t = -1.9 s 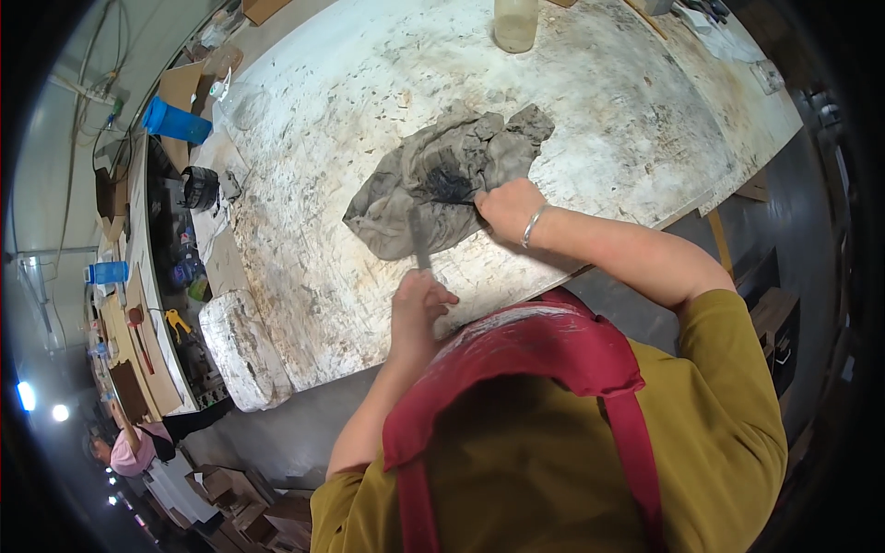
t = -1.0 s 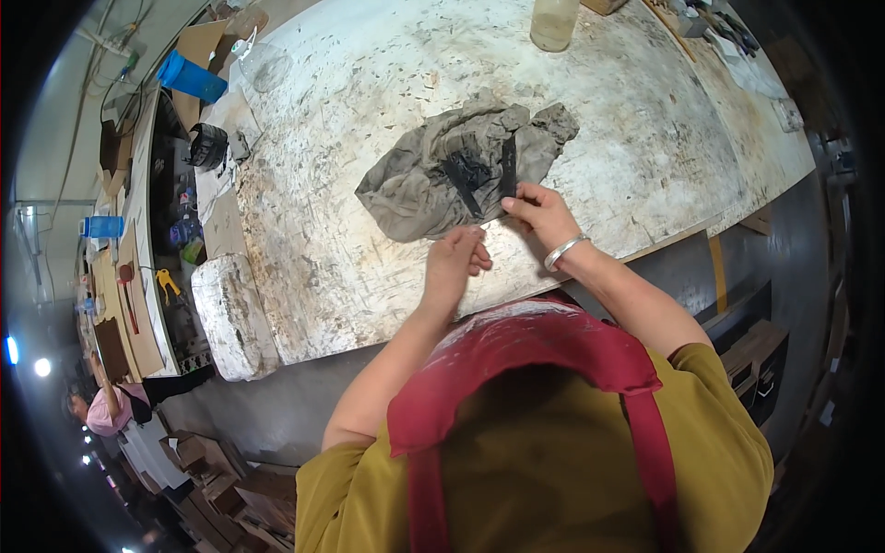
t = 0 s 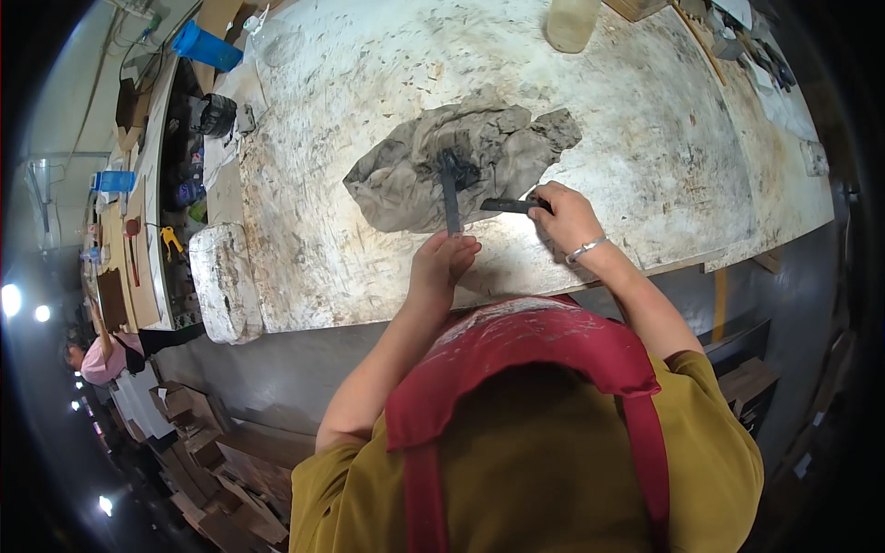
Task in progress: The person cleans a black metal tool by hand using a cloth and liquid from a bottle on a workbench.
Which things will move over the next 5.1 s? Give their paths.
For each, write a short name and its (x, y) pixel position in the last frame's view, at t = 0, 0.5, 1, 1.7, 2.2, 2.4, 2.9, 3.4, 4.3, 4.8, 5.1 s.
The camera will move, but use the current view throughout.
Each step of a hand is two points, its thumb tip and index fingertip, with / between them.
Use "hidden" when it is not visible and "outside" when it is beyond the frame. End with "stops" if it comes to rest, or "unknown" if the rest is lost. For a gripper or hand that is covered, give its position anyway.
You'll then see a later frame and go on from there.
black flat metal scraper blade: (510, 206) (480, 219) (474, 218) (468, 198) (477, 223) (473, 221) (477, 194) (461, 188) (481, 178) (474, 207) (483, 188)
left hand: (454, 237)/(458, 237) (470, 234)/(478, 237) (473, 226)/(480, 235) (474, 229)/(479, 234) (476, 231)/(479, 235) (475, 232)/(480, 238) (475, 223)/(483, 231) (464, 227)/(471, 237) (447, 248)/(450, 264) (463, 236)/(469, 249) (453, 244)/(459, 258)
right hand: (533, 203)/(539, 205) (505, 232)/(502, 221) (500, 230)/(505, 223) (497, 210)/(501, 206) (508, 235)/(511, 227) (500, 228)/(505, 221) (503, 209)/(508, 203) (484, 200)/(489, 197) (514, 204)/(513, 196) (499, 221)/(504, 215) (511, 205)/(514, 200)

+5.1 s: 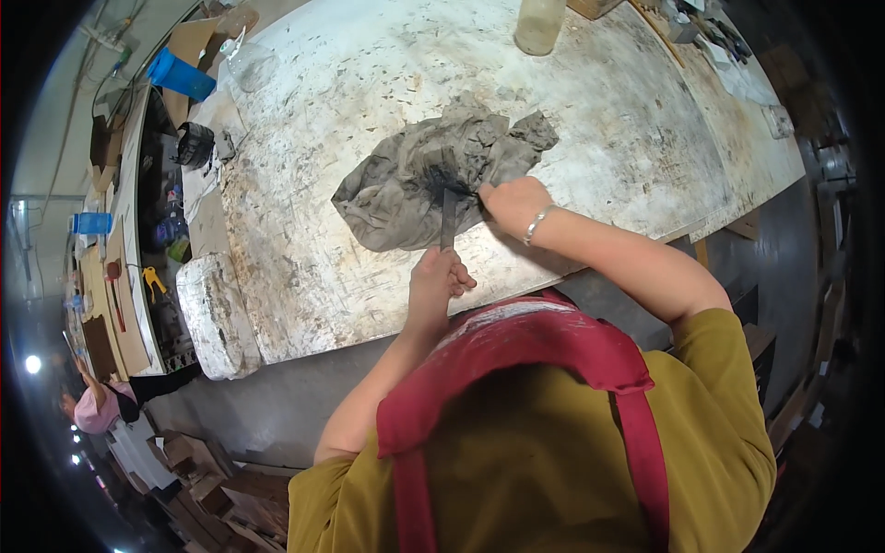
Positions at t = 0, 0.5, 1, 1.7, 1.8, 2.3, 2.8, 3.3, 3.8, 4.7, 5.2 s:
dark grey flat metal blade: (448, 220) (456, 225) (458, 207) (470, 204) (467, 205) (455, 207) (455, 211) (454, 215) (436, 217) hidden hidden
black flat metal scraper blade: (469, 192) (481, 176) (499, 159) (468, 188) (475, 177) (462, 226) (458, 196) (455, 202) (455, 183) hidden hidden
left hand: (448, 249)/(456, 262) (447, 250)/(467, 257) (465, 238)/(475, 242) (488, 228)/(487, 242) (480, 227)/(478, 240) (468, 237)/(464, 245) (463, 234)/(460, 245) (462, 239)/(459, 249) (446, 248)/(443, 262) (431, 227)/(426, 215) (436, 214)/(439, 210)
right hand: (498, 205)/(500, 200) (503, 191)/(510, 190) (517, 178)/(524, 173) (493, 205)/(495, 198) (504, 197)/(504, 191) (491, 232)/(492, 225) (487, 209)/(491, 203) (485, 212)/(487, 207) (486, 205)/(487, 200) (440, 212)/(448, 207) (450, 195)/(454, 191)

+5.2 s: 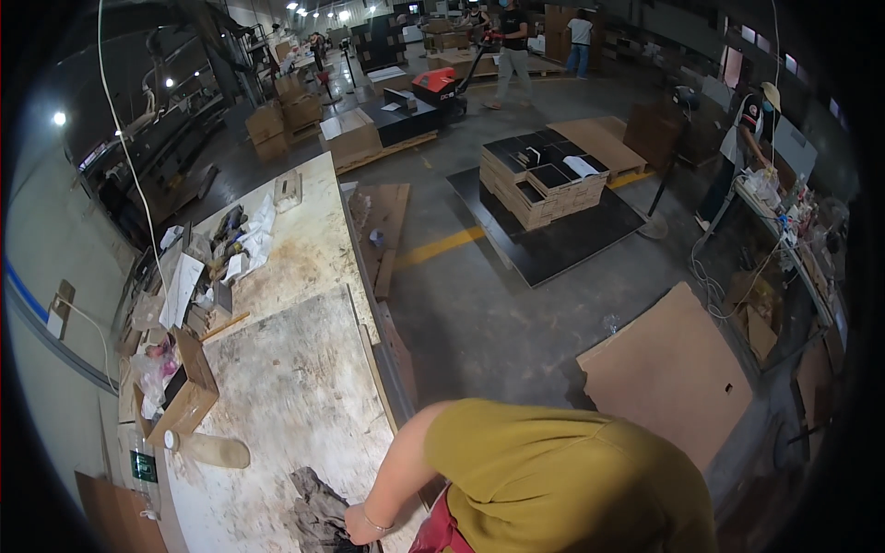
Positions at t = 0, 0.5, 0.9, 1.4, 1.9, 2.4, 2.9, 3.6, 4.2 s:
black flat metal scraper blade: hidden (349, 548) outside hidden hidden hidden outside outside outside
right hand: (361, 539)/(361, 534) (361, 539)/(363, 537) outside outside (385, 527)/(397, 516) (360, 540)/(356, 531) (345, 547)/(355, 528) (328, 492)/(334, 484) (211, 441)/(190, 400)

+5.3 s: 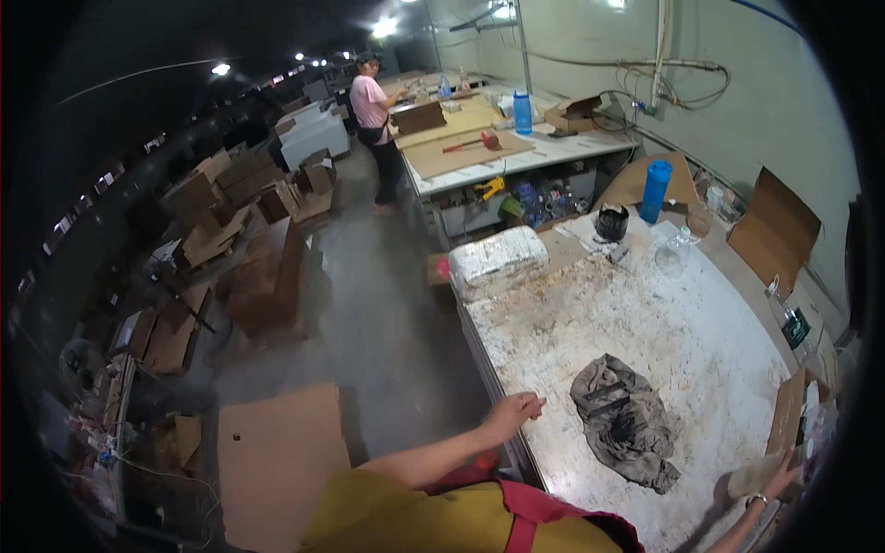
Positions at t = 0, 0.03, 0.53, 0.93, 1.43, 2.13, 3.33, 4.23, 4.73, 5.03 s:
translucent plastic bottle with white cap: (759, 476) (757, 479) (722, 510) (691, 494) (650, 442) (652, 441) (658, 439) (732, 413) (736, 425) (736, 425)
left hand: (542, 402)/(537, 411) (540, 404)/(537, 412) (535, 429)/(536, 439) (551, 422)/(554, 428) (584, 402)/(578, 391) (592, 416)/(583, 418) (583, 413)/(589, 402) (585, 420)/(586, 405) (583, 384)/(573, 389) (576, 393)/(570, 396)
right hand: (790, 448)/(794, 452) (789, 452)/(794, 456) (744, 490)/(748, 489) (690, 467)/(708, 460) (626, 439)/(647, 434) (619, 433)/(633, 424) (624, 435)/(638, 423) (733, 386)/(747, 384) (724, 462)/(749, 460) (649, 479)/(667, 477)

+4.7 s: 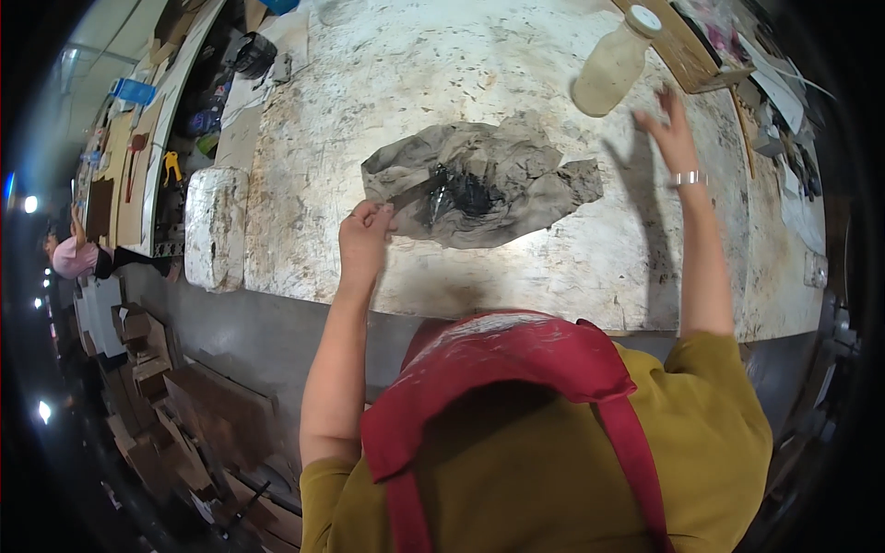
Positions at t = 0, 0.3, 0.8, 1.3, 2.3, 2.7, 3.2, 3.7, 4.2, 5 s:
dark grey flat metal blade: (416, 192) (408, 195) (422, 189) (425, 183) (432, 172) (423, 169) (452, 162) (436, 153) (389, 123) (426, 122)
black flat metal scraper blade: (438, 198) (438, 198) (438, 198) (438, 198) (438, 198) (438, 198) (438, 198) (457, 165) (411, 127) (452, 134)
stained grey cloth: (477, 182) (472, 181) (450, 164) (450, 159) (450, 175) (472, 159) (493, 162) (492, 163) (477, 150) (444, 175)
left hand: (391, 206)/(389, 221) (398, 216)/(398, 226) (425, 206)/(423, 217) (422, 209)/(419, 219) (438, 189)/(434, 199) (418, 193)/(412, 207) (451, 193)/(446, 206) (437, 187)/(431, 195) (401, 155)/(402, 165) (426, 164)/(430, 167)
right hand: (637, 109)/(664, 84) (574, 196)/(590, 175) (457, 172)/(453, 164) (429, 191)/(425, 189) (474, 158)/(461, 147) (512, 140)/(515, 128) (562, 172)/(572, 154) (577, 178)/(583, 160) (533, 141)/(547, 107) (450, 230)/(460, 188)

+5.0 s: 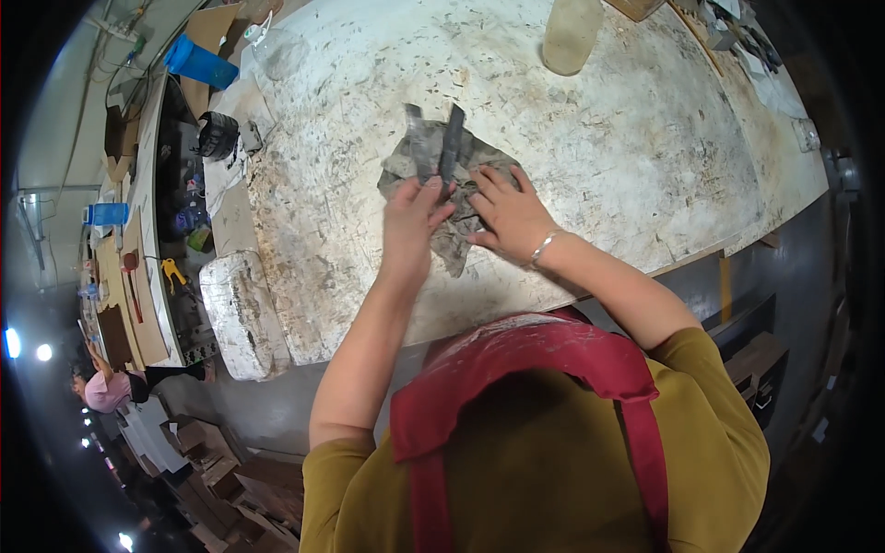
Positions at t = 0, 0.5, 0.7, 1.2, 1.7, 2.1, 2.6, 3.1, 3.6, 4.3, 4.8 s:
dark grey flat metal blade: (419, 141) (411, 161) (374, 163) (437, 183) (436, 188) (437, 177) (444, 167) (442, 171) (440, 174) (437, 171) (436, 180)
black flat metal scraper blade: (451, 142) (438, 164) (404, 166) (460, 186) (456, 184) (447, 186) (457, 183) (453, 179) stops
translucent plastic bottle with white cap: (571, 32) (571, 32) (571, 32) (571, 32) (545, 43) (529, 158) (524, 153) (531, 153) (523, 173) (539, 152) (587, 46)
left hand: (433, 182)/(437, 183) (422, 191)/(428, 187) (395, 197)/(400, 197) (442, 213)/(448, 216) (437, 215)/(443, 219) (446, 210)/(452, 215) (442, 201)/(455, 206) (440, 203)/(437, 197) (439, 209)/(440, 200) (443, 204)/(432, 211) (433, 205)/(428, 222)
right hand: (478, 236)/(471, 192) (456, 259)/(435, 225) (469, 257)/(453, 211) (581, 64)/(629, 37) (541, 66)/(548, 20) (546, 182)/(517, 140) (543, 181)/(516, 134) (549, 183)/(535, 136) (541, 200)/(517, 148) (556, 181)/(531, 126) (579, 64)/(600, 33)

